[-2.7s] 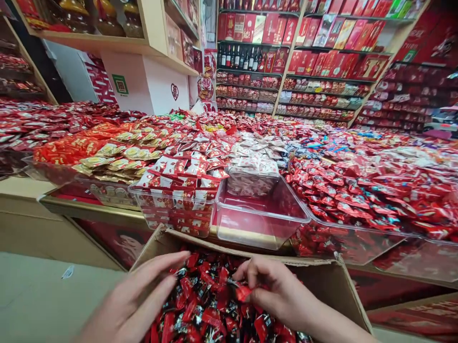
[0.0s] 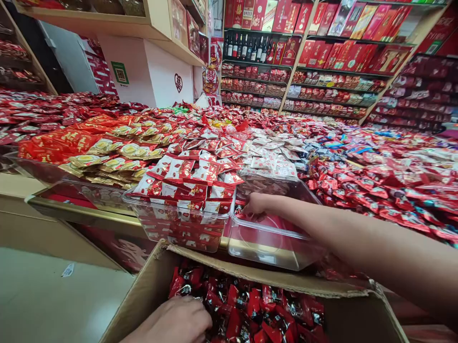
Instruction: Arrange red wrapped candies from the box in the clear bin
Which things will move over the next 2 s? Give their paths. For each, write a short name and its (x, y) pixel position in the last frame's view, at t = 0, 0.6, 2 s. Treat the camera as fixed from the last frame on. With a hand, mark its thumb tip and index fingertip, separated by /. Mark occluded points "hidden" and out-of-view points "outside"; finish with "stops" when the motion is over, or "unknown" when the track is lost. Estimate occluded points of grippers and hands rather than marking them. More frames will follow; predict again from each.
left hand: (206, 331)/(212, 341) (213, 321)/(221, 308) (258, 334)/(256, 289)
right hand: (244, 214)/(245, 215) outside (274, 318)/(274, 303)

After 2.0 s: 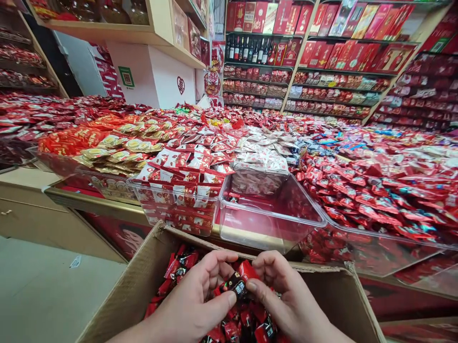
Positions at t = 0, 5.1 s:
red and black wrapped candy: (239, 281) (247, 208)
right hand: (250, 282)/(252, 271) (302, 295)/(298, 284)

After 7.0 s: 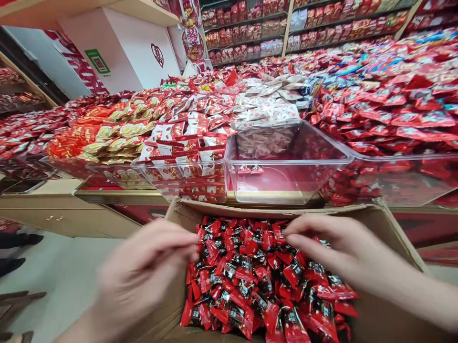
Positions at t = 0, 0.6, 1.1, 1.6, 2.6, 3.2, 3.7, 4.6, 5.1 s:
red and black wrapped candy: hidden (246, 237) (239, 225) (238, 223) (265, 159) (259, 165) stops
left hand: (188, 251)/(199, 241) (245, 243)/(236, 255) (240, 224)/(239, 245) (240, 226)/(237, 243) (241, 272)/(246, 269) (228, 267)/(236, 261) (247, 266)/(245, 267) (263, 249)/(258, 265) (250, 222)/(265, 225)
right hand: (286, 233)/(283, 233) (245, 257)/(251, 240) (247, 231)/(239, 231) (248, 229)/(242, 221) (274, 166)/(272, 167) (269, 166)/(265, 167) (264, 262)/(266, 257) (258, 215)/(255, 214) (269, 233)/(256, 229)

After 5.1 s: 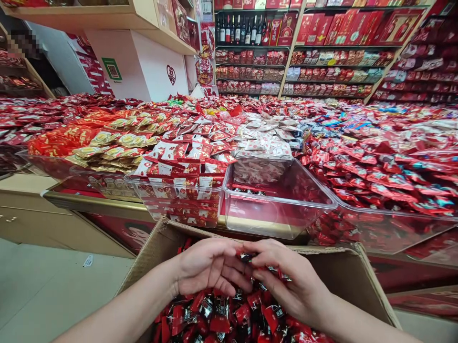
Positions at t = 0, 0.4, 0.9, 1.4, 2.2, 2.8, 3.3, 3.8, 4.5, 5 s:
red and black wrapped candy: (246, 258) (241, 253) (271, 178) (270, 185) (270, 195) stops
red and black wrapped candy: hidden hidden hidden hidden hidden (247, 270) (244, 267) (247, 261) (293, 169) (235, 196)
left hand: (244, 257)/(259, 262) (243, 251)/(245, 236) (236, 241)/(240, 244) (233, 249)/(240, 251) unknown
right hand: (263, 274)/(250, 268) (258, 279)/(248, 281) (274, 177)/(273, 178) (275, 201)/(271, 202) (268, 328)/(257, 311) (249, 279)/(252, 286) (251, 261)/(259, 275) (268, 267)/(257, 269) (311, 191)/(308, 186) (241, 206)/(243, 206)

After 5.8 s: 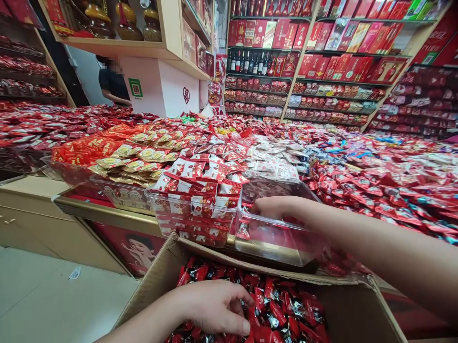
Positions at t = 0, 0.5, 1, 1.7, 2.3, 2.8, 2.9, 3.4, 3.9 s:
red and black wrapped candy: hidden hidden hidden hidden (265, 284) (259, 284) (265, 278) (267, 267) (271, 198)

